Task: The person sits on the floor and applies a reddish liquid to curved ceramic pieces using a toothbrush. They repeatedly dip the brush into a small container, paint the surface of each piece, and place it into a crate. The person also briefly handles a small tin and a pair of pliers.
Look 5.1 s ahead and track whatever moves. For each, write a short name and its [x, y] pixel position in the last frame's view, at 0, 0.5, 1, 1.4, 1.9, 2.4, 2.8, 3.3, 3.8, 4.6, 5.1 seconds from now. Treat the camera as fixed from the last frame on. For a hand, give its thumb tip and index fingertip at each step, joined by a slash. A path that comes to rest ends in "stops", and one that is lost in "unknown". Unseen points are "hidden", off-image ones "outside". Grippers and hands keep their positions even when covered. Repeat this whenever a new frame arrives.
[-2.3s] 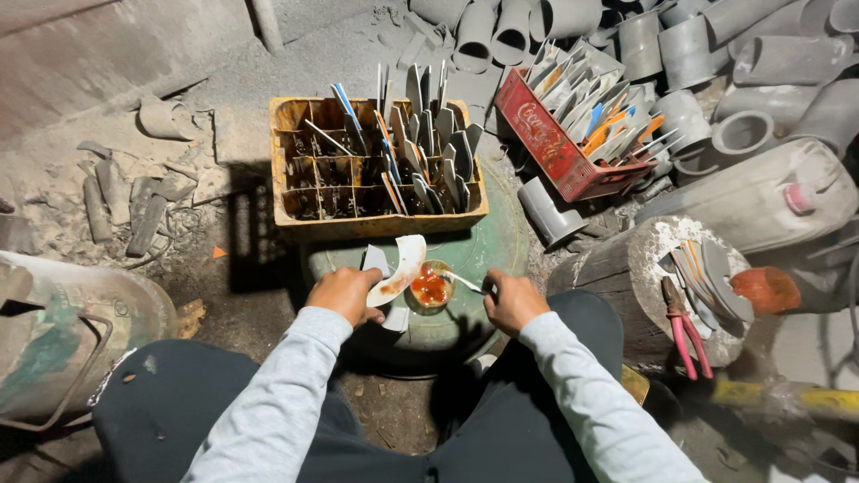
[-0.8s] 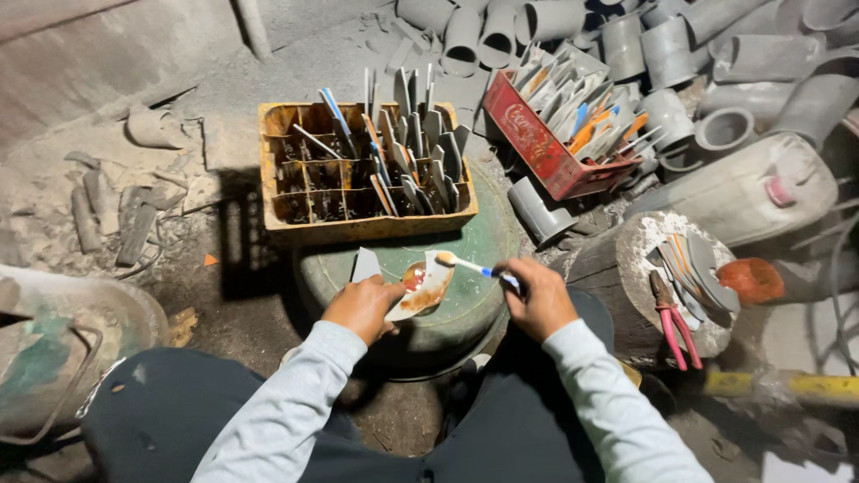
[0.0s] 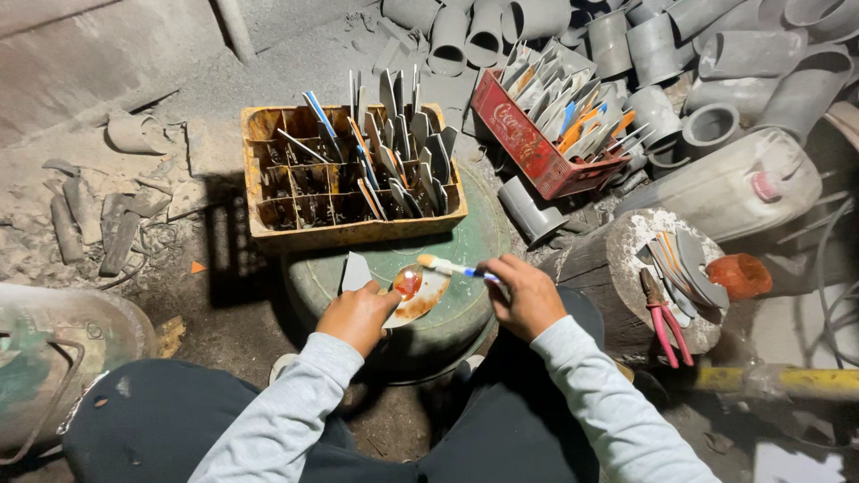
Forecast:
blue and white toothbrush: [463, 271] [443, 316] [475, 239] [462, 255] [460, 262] [453, 262] [452, 261] [438, 282] [431, 282] [446, 284] [460, 289]
white curved piece with reddish stains: [424, 295] [416, 284] [373, 257] [314, 158] [339, 122] hidden hidden hidden hidden hidden hidden
pale grey curved piece: [356, 272] [356, 272] [356, 272] [356, 272] [356, 272] [356, 272] [356, 272] [364, 289] [351, 282] [345, 283] [366, 281]
left hand: [381, 333]/[392, 302] [388, 331]/[389, 292] [343, 304]/[339, 237] [280, 128]/[285, 121] [311, 91]/[306, 80] [324, 121]/[320, 112] [328, 118]/[327, 112] [369, 285]/[340, 266] [354, 311]/[337, 308] [322, 278]/[338, 285] [340, 278]/[364, 282]
right hand: [496, 286]/[489, 271] [478, 325]/[468, 303] [492, 260]/[491, 247] [485, 270]/[482, 259] [485, 275]/[480, 267] [479, 272]/[474, 266] [479, 271]/[475, 263] [461, 295]/[454, 276] [448, 296]/[444, 277] [467, 304]/[468, 291] [484, 304]/[480, 302]

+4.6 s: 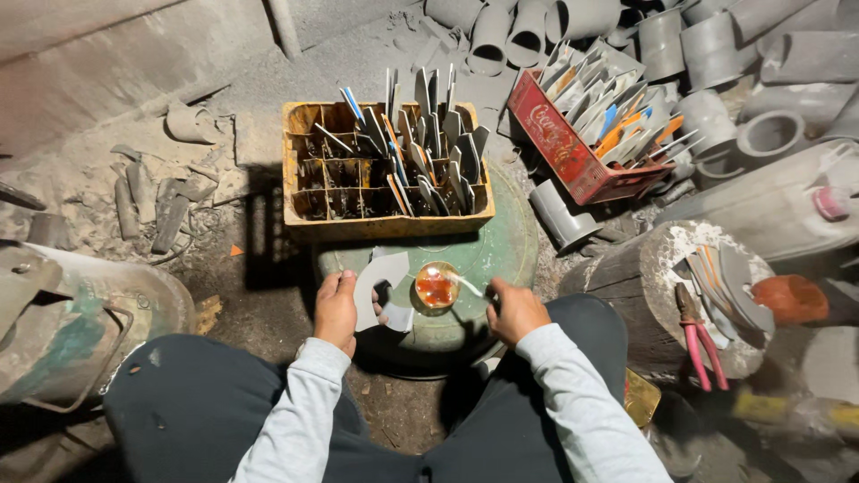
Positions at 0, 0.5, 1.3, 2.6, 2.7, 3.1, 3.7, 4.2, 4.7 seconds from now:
blue and white toothbrush: [470, 286] [484, 291] [481, 294] [498, 276] [497, 280] [516, 259] [479, 285] stops
pale grey curved piece: [370, 278] [391, 276] [374, 278] [367, 271] [381, 274] [396, 272] [427, 304] [440, 307] [440, 312]
left hand: [350, 272]/[364, 279] [366, 272]/[389, 278] [365, 304]/[344, 290] [353, 279]/[369, 271] [365, 285]/[376, 272] [381, 307]/[387, 280] [388, 336]/[412, 309] [401, 339]/[424, 319] [405, 339]/[424, 321]
right hand: [490, 307]/[492, 294] [507, 308]/[503, 306] [501, 311]/[499, 304] [521, 302]/[515, 297] [518, 308]/[510, 302] [526, 303]/[524, 288] [511, 317]/[500, 294] [523, 305]/[514, 280] [507, 319]/[497, 294]

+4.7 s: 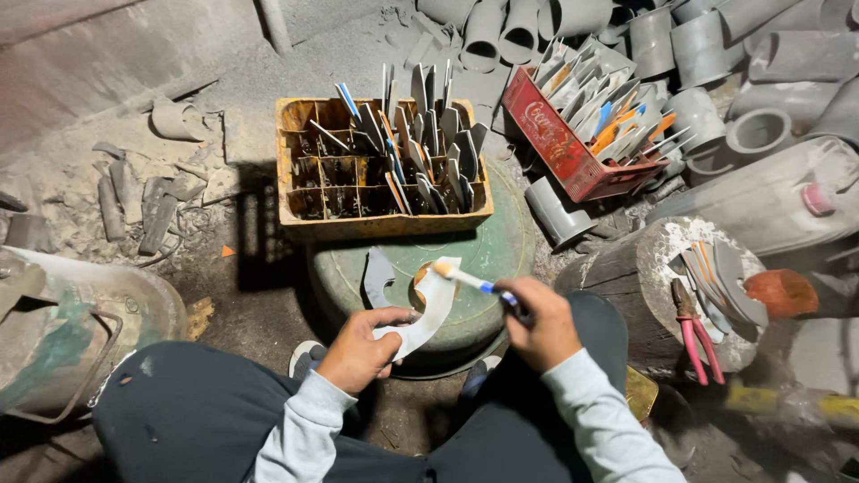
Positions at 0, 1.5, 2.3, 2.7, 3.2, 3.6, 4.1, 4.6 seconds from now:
blue and white toothbrush: [478, 283] [473, 288] [534, 216] [473, 283] [504, 248] [466, 249] [452, 288] [467, 307]
pale grey curved piece: [434, 310] [424, 296] [419, 289] [379, 295] [424, 331] [391, 308] [379, 288] [379, 284]
left hand: [400, 338]/[418, 319] [397, 331]/[415, 304] [396, 332]/[403, 312] [431, 324]/[425, 307] [387, 315]/[440, 332] [371, 309]/[404, 309] [365, 294]/[385, 286] [361, 287]/[388, 286]
right hand: [502, 315]/[493, 291] [508, 317]/[498, 291] [544, 261]/[535, 246] [451, 316]/[445, 313] [493, 289]/[498, 300] [483, 276]/[481, 265] [474, 301]/[469, 285] [496, 325]/[492, 311]

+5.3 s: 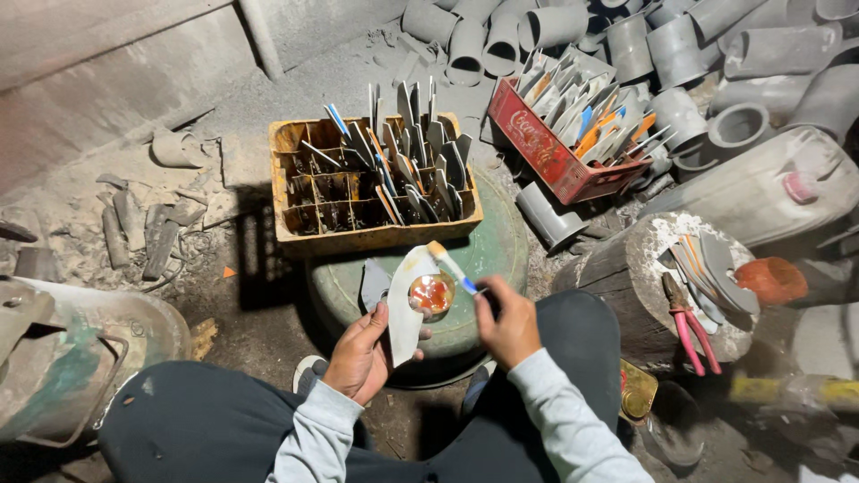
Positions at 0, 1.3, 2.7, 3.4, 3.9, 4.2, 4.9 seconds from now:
blue and white toothbrush: [460, 276] [478, 282] [466, 249] [457, 263] [453, 255] [451, 265] [445, 285]
pale grey curved piece: [400, 298] [387, 293] [370, 280] [360, 189] [356, 147] [356, 156] [343, 174]
left hand: [380, 304]/[410, 298] [362, 303]/[399, 298] [346, 300]/[375, 298] [339, 188]/[345, 181] [337, 197]/[341, 192] [346, 195]/[348, 194] [382, 316]/[358, 312]
right hand: [469, 299]/[468, 288] [493, 300]/[488, 285] [483, 265]/[483, 258] [479, 273]/[477, 267] [478, 269]/[475, 264] [472, 274]/[470, 263] [461, 297]/[463, 284]

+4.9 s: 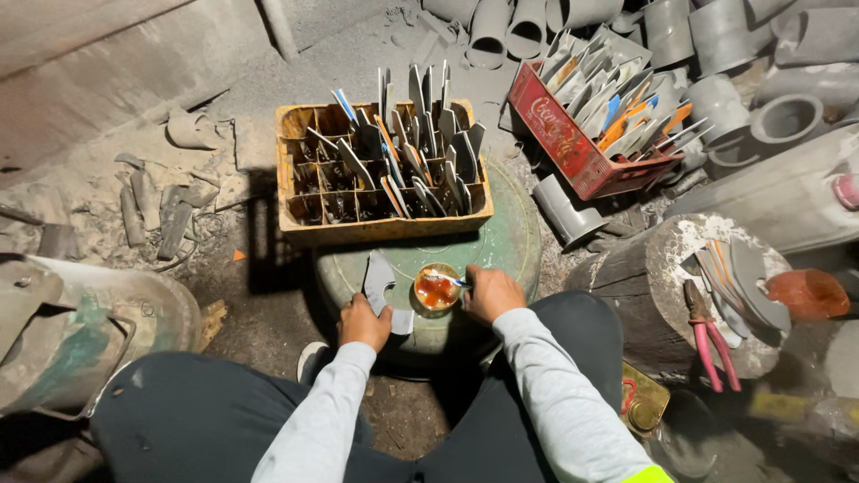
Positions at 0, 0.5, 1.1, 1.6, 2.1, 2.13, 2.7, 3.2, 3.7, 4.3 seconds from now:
blue and white toothbrush: [454, 280] [460, 283] [467, 280] [465, 262] [418, 302] [429, 296] [473, 269] [456, 310] [436, 306] [433, 304]
left hand: [388, 308]/[365, 302] [369, 304]/[349, 301] [365, 302]/[345, 302] [341, 277]/[363, 285] [355, 286]/[378, 288] [357, 286]/[380, 289] [352, 283]/[377, 289] [354, 283]/[377, 288] [364, 285]/[387, 284] [365, 288]/[387, 286]
right hand: [469, 293]/[472, 280] [483, 292]/[483, 287] [490, 291]/[486, 288] [486, 290]/[477, 280] [459, 317]/[450, 295] [461, 314]/[453, 292] [496, 296]/[491, 277] [489, 321]/[478, 300] [467, 332]/[460, 309] [459, 334]/[454, 309]

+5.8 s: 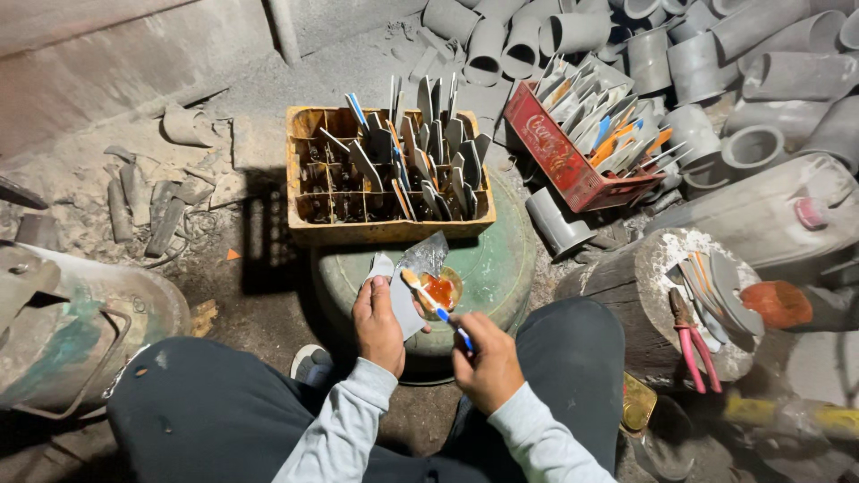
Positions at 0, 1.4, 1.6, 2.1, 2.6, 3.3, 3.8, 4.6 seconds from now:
blue and white toothbrush: [438, 309] [471, 296] [471, 313] [480, 292] [478, 301] [512, 274] [491, 279] [492, 295]
darker grey notched curved piece: [408, 278] [366, 242] [390, 249] [425, 278] [432, 280] [442, 282] [446, 285] [447, 275]
left hand: [380, 280]/[400, 277] [389, 294]/[384, 269] [389, 297]/[374, 267] [396, 317]/[397, 286] [401, 318]/[403, 285] [408, 320]/[411, 286] [418, 322]/[419, 288] [420, 315]/[416, 283]
right hand: [467, 340]/[462, 317] [491, 316]/[496, 306] [495, 333]/[496, 317] [509, 318]/[505, 306] [508, 321]/[497, 302] [543, 301]/[535, 280] [513, 310]/[505, 289] [522, 320]/[518, 300]

